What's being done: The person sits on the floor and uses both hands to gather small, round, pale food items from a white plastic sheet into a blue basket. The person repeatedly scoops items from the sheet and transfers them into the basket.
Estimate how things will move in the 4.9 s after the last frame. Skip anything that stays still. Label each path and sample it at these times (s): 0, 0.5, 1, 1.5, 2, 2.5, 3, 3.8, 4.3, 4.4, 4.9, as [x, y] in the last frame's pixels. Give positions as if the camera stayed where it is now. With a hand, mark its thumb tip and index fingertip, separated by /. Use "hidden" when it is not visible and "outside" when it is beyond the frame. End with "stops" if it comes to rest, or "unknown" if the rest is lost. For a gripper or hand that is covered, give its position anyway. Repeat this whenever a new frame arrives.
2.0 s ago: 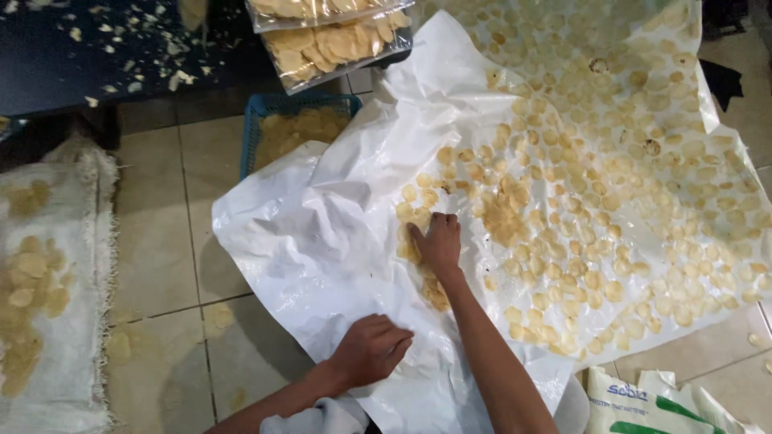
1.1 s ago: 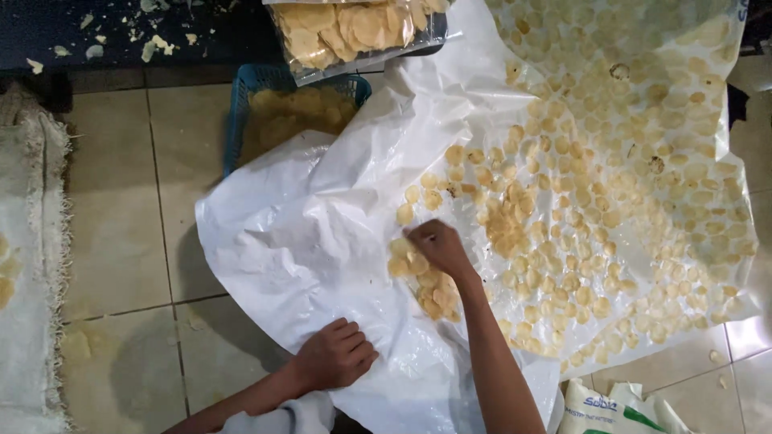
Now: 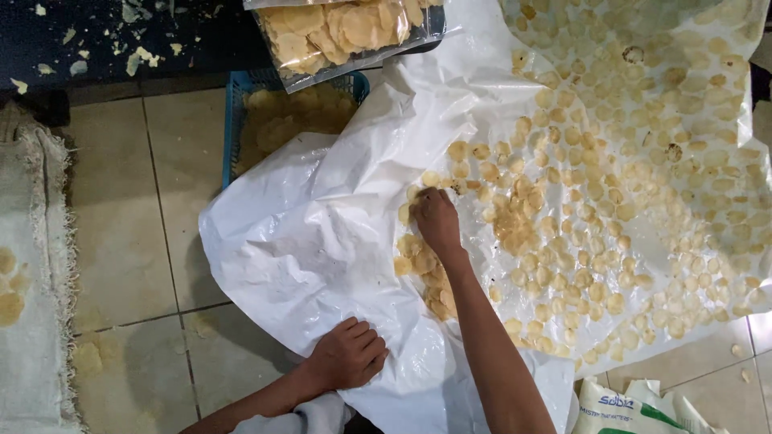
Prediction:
right hand: [417, 208]/[420, 196] [409, 198]/[416, 187] [401, 219]/[419, 197] [406, 225]/[404, 215] [430, 189]/[439, 171] [394, 269]/[396, 236] [450, 321]/[457, 264] [428, 267]/[443, 242] [438, 270]/[442, 248] [444, 269]/[447, 245] [458, 307]/[461, 303]

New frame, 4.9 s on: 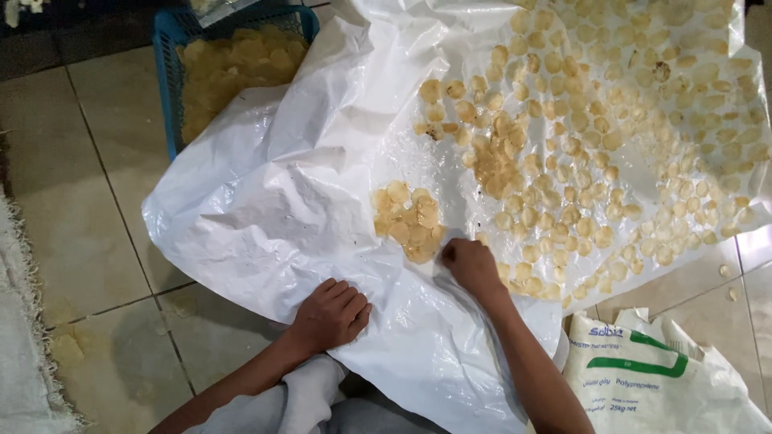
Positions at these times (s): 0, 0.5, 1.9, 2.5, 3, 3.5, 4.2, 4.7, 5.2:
white plastic sheet: [396, 184] [397, 185] [398, 184] [404, 188] [432, 196] [459, 189] [445, 203] [444, 197] [441, 197]
handful of pale round chips: [408, 221] [408, 221] [413, 222] [432, 215] [391, 149] [265, 117] hidden hidden hidden
left hand: [368, 304]/[356, 311] [368, 304]/[355, 314] [371, 305]/[358, 311] [316, 221]/[295, 215] [328, 225]/[311, 200] [381, 294]/[380, 281] [360, 274]/[363, 268] [340, 264]/[340, 259] [347, 266]/[346, 260]
right hand: [443, 261]/[447, 257] [429, 212]/[439, 189] [413, 248]/[399, 219] [435, 218]/[432, 194] [363, 143]/[379, 134] [256, 136]/[266, 90] [451, 213]/[458, 196] [426, 243]/[430, 223] [407, 233]/[405, 216]

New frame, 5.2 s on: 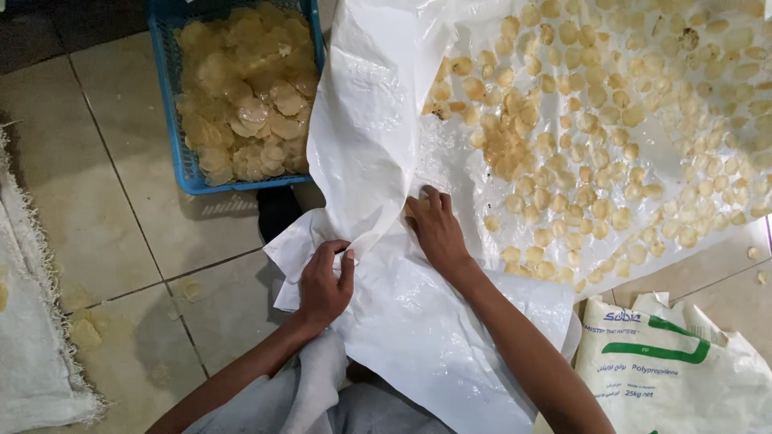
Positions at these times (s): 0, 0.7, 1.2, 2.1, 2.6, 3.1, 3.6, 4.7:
white plastic sheet: [446, 181] [448, 182] [446, 183] [442, 190] [442, 167] [442, 159] [441, 164] [446, 184]
single pale round chip: [192, 289] [192, 289] [192, 289] [192, 289] [192, 289] [206, 273] [209, 266] hidden
left hand: [349, 252]/[347, 246] [351, 253]/[352, 250] [353, 254]/[353, 250] [355, 270]/[349, 254] [195, 288]/[145, 315] [223, 266]/[186, 261] [215, 260]/[202, 259] [309, 204]/[264, 172]
right hand: [411, 219]/[408, 201] [427, 233]/[430, 214] [419, 241]/[414, 223] [311, 146]/[305, 107] [421, 237]/[428, 204] [421, 227]/[420, 218] [418, 227]/[418, 217] [430, 227]/[434, 204]

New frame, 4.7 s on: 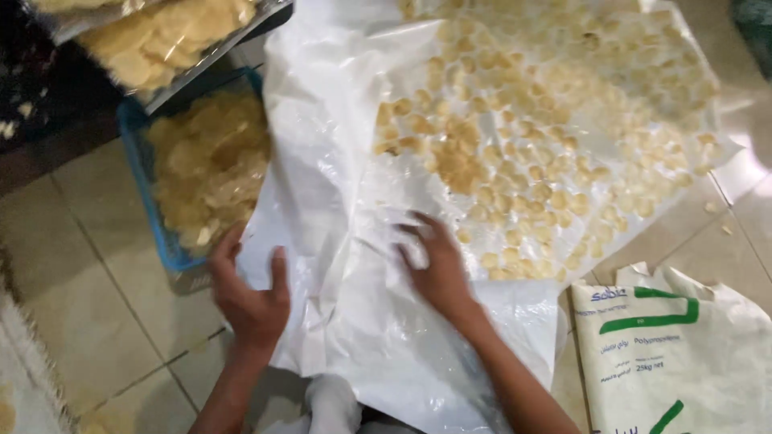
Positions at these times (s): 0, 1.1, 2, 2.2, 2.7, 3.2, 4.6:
white plastic sheet: [404, 205] [454, 187] [414, 169] [416, 185] [401, 207] [399, 206] [397, 202]
small stack of pale round chips: hidden hidden [545, 311] [545, 311] [534, 331] [546, 322] [487, 302]
left hand: [283, 249]/[237, 230] [411, 57]/[419, 58] [441, 314]/[460, 296] [442, 331]/[454, 320] [441, 359]/[462, 346] [436, 355]/[460, 350] [442, 360]/[459, 351]
right hand: [400, 246]/[399, 224] [616, 260]/[605, 265] [565, 294]/[571, 295] [575, 315]/[581, 323] [514, 335]/[519, 329] [515, 323]/[521, 321] [477, 296]/[480, 291]

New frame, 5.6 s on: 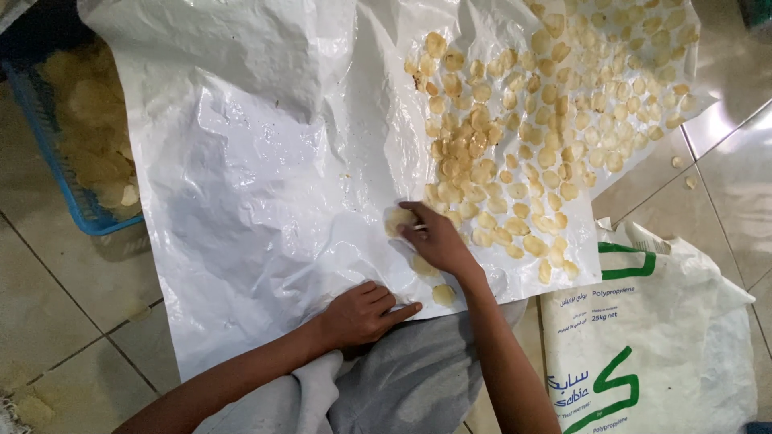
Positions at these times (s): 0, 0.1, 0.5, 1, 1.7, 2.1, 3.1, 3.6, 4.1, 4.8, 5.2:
white plastic sheet: [356, 151] [357, 151] [359, 153] [359, 152] [347, 143] [349, 131] [341, 154] [340, 157] [334, 160] stops
small stack of pale round chips: [399, 222] [389, 223] [353, 196] stops
pale round chip: hidden hidden hidden hidden hidden hidden [483, 268] [483, 268] [484, 268] [483, 245] [475, 227]
left hand: [403, 315]/[420, 308] [404, 315]/[420, 308] [403, 316]/[418, 308] [404, 318]/[418, 310] [348, 295]/[350, 299] [328, 285]/[328, 283] [476, 236]/[485, 213] [478, 354]/[504, 318] [456, 365]/[486, 331] [450, 380]/[488, 336] [450, 380]/[489, 334]
right hand: [401, 230]/[399, 205] [400, 234]/[396, 210] [425, 278]/[426, 271] [442, 304]/[445, 296] [563, 272]/[602, 270] [535, 293]/[534, 282] [593, 307]/[594, 299] [593, 299]/[627, 303] [475, 282]/[493, 265] [476, 245]/[487, 242] [473, 233]/[475, 231]

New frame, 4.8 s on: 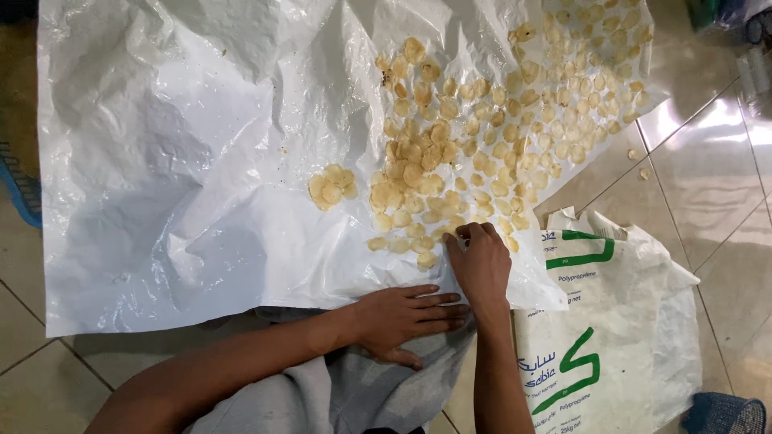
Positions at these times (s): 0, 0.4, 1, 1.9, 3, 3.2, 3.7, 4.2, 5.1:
pale round chip: [456, 236] [448, 218] hidden hidden hidden hidden hidden hidden hidden
left hand: [424, 370]/[461, 325] [424, 370]/[462, 323] [423, 370]/[462, 324] [419, 368]/[462, 324] [388, 310]/[406, 293] stops
right hand: [449, 237]/[459, 235] [446, 224]/[448, 222] [446, 218]/[443, 209] [410, 232]/[426, 210] [393, 218]/[400, 201] [413, 235]/[421, 221] [422, 189]/[424, 193] [398, 224]/[400, 221] [382, 228]/[383, 218]

